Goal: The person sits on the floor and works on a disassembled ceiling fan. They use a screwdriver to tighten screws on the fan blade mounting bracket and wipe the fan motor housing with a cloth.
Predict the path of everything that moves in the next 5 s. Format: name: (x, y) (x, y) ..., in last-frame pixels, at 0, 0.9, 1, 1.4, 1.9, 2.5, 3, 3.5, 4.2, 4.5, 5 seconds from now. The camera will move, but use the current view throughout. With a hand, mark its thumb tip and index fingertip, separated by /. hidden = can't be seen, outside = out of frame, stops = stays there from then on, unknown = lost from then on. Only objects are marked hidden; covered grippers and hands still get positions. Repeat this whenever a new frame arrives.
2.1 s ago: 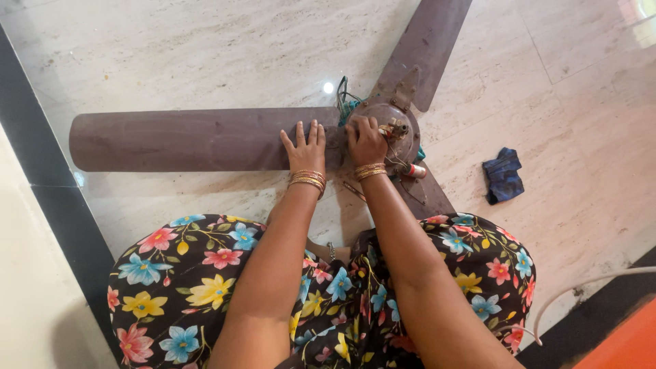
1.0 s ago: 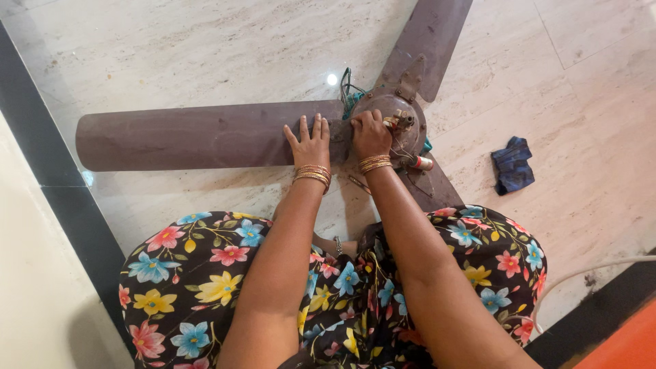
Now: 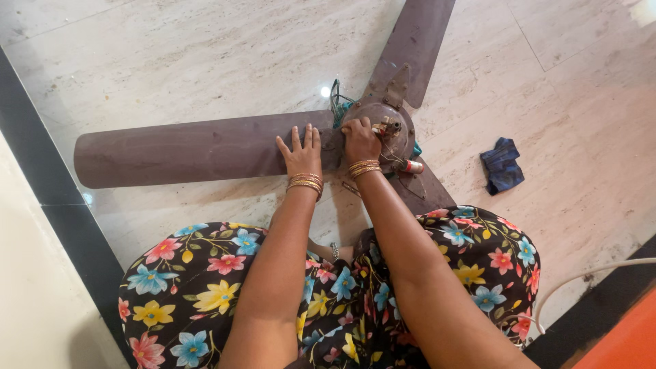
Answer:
dark blue cloth: (501, 166) (501, 166) (501, 166) (501, 166) (501, 166) (501, 166) (501, 166) (495, 152) (494, 148) (477, 136) (383, 137)
red and white capacitor: (412, 166) (414, 165) (420, 165) (423, 160) (423, 160) (414, 164) (424, 133) stops
left hand: (311, 154)/(315, 128) (329, 158)/(323, 129) (339, 156)/(332, 137) (353, 127)/(349, 122) (353, 121)/(351, 122) (355, 129)/(348, 123) (343, 162)/(331, 135) (332, 169)/(323, 144) (342, 169)/(333, 149) (341, 172)/(333, 152) (338, 184)/(332, 161)
right hand: (344, 127)/(347, 127) (404, 173)/(408, 161) (416, 167)/(420, 157) (407, 183)/(408, 169) (450, 155)/(451, 142) (414, 179)/(416, 158) (434, 151)/(446, 129) (489, 151)/(493, 145) (485, 160)/(493, 157) (492, 145)/(490, 134) (385, 177)/(388, 149)

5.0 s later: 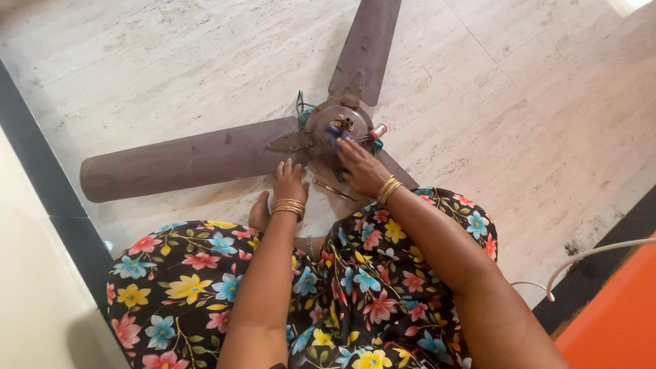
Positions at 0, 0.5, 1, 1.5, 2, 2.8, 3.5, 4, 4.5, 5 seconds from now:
dark blue cloth: (337, 137) (359, 149) (324, 146) (315, 109) (308, 118) (361, 150) (352, 158) (376, 126) (357, 149) (350, 107)
left hand: (307, 187)/(299, 166) (277, 184)/(262, 156) (292, 183)/(281, 159) (291, 179)/(284, 157) (296, 180)/(285, 159) (296, 179)/(287, 162) stops
right hand: (343, 174)/(341, 148) (336, 187)/(353, 155) (313, 179)/(315, 152) (303, 131)/(314, 110) (302, 142)/(304, 123) (375, 160)/(369, 156) (366, 162)/(365, 156) (385, 133)/(382, 120) (361, 157)/(357, 156) (365, 127)/(352, 111)

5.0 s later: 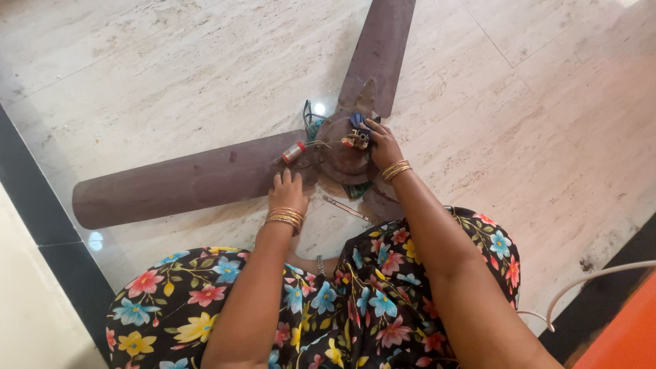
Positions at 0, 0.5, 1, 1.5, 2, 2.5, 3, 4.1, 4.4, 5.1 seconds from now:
dark blue cloth: (362, 122) (383, 124) (305, 136) (368, 87) (324, 133) (347, 167) (376, 154) (341, 159) (349, 126) (346, 133)
left hand: (308, 200)/(298, 175) (311, 201)/(299, 177) (311, 201)/(299, 178) (309, 202)/(297, 181) (309, 190)/(300, 181) (313, 188)/(300, 178) stops
right hand: (377, 141)/(362, 125) (393, 126)/(391, 115) (314, 136)/(315, 134) (363, 104)/(370, 102) (313, 148)/(315, 147) (359, 179)/(354, 172) (362, 169)/(359, 157) (351, 168)/(343, 160) (350, 140)/(349, 128) (360, 144)/(356, 143)

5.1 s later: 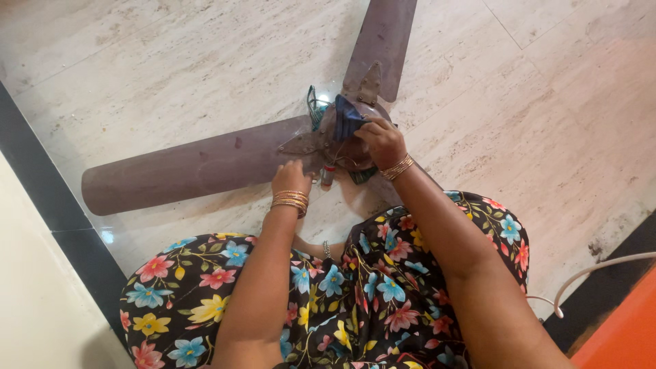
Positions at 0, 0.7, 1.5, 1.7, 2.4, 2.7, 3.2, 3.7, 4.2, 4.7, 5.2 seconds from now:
dark blue cloth: (346, 119) (356, 153) (359, 181) (373, 161) (363, 175) (413, 135) (423, 146) stops
thin metal screwdriver: (291, 190) (291, 190) (291, 190) (291, 190) (291, 190) (291, 190) (291, 190) (291, 190) (282, 198) (304, 196) (299, 207)
red and white capacitor: (327, 176) (327, 176) (327, 176) (328, 175) (327, 179) (337, 183) (358, 172) (385, 173) stops
left hand: (312, 175)/(300, 167) (321, 179)/(312, 167) (336, 200)/(332, 179) (337, 207)/(335, 180) (339, 199)/(333, 181) (346, 198)/(342, 184) (358, 201)/(361, 186) (300, 165)/(300, 160) (242, 192)/(242, 183) (288, 193)/(279, 182) (298, 198)/(287, 184)
right hand: (361, 131)/(356, 130) (354, 165)/(352, 155) (349, 189)/(343, 186) (387, 156)/(380, 154) (373, 178)/(367, 172) (429, 148)/(428, 136) (351, 170)/(353, 159) (341, 176)/(340, 170) (307, 211)/(299, 194) (322, 200)/(322, 194) (313, 207)/(310, 206)

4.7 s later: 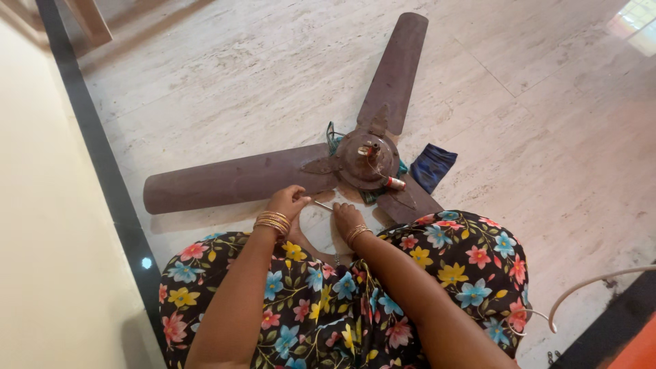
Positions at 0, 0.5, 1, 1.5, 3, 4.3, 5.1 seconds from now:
thin metal screwdriver: (322, 205) (316, 208) (301, 185) (278, 163) (282, 160) (343, 178) (354, 188)
left hand: (308, 199)/(301, 191) (316, 203)/(308, 192) (289, 182)/(286, 180) (279, 167)/(275, 162) (282, 164)/(279, 159) (307, 211)/(305, 196) (316, 221)/(315, 201)
right hand: (339, 214)/(339, 210) (328, 213)/(326, 211) (322, 194)/(317, 188) (299, 164)/(309, 142) (307, 189)/(313, 165) (351, 183)/(343, 175) (358, 191)/(351, 183)

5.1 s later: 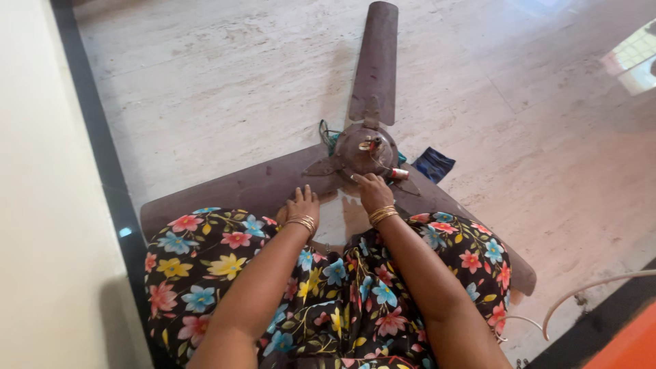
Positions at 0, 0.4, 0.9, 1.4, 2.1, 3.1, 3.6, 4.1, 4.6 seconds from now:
thin metal screwdriver: (355, 179) (350, 190) (324, 210) (277, 226) (320, 229) hidden hidden hidden hidden
left hand: (314, 210)/(314, 190) (338, 240)/(329, 227) (346, 287)/(334, 258) (251, 358)/(227, 279) (225, 330)/(221, 258) outside/(204, 303) (375, 342)/(373, 240) (370, 133)/(353, 104) (308, 158)/(294, 141)
right hand: (358, 183)/(352, 175) (357, 197)/(351, 188) (330, 206)/(331, 205) (283, 235)/(284, 235) (323, 235)/(326, 234) (313, 264)/(322, 253) (266, 276)/(271, 239) (264, 280)/(278, 226) (295, 260)/(288, 225)

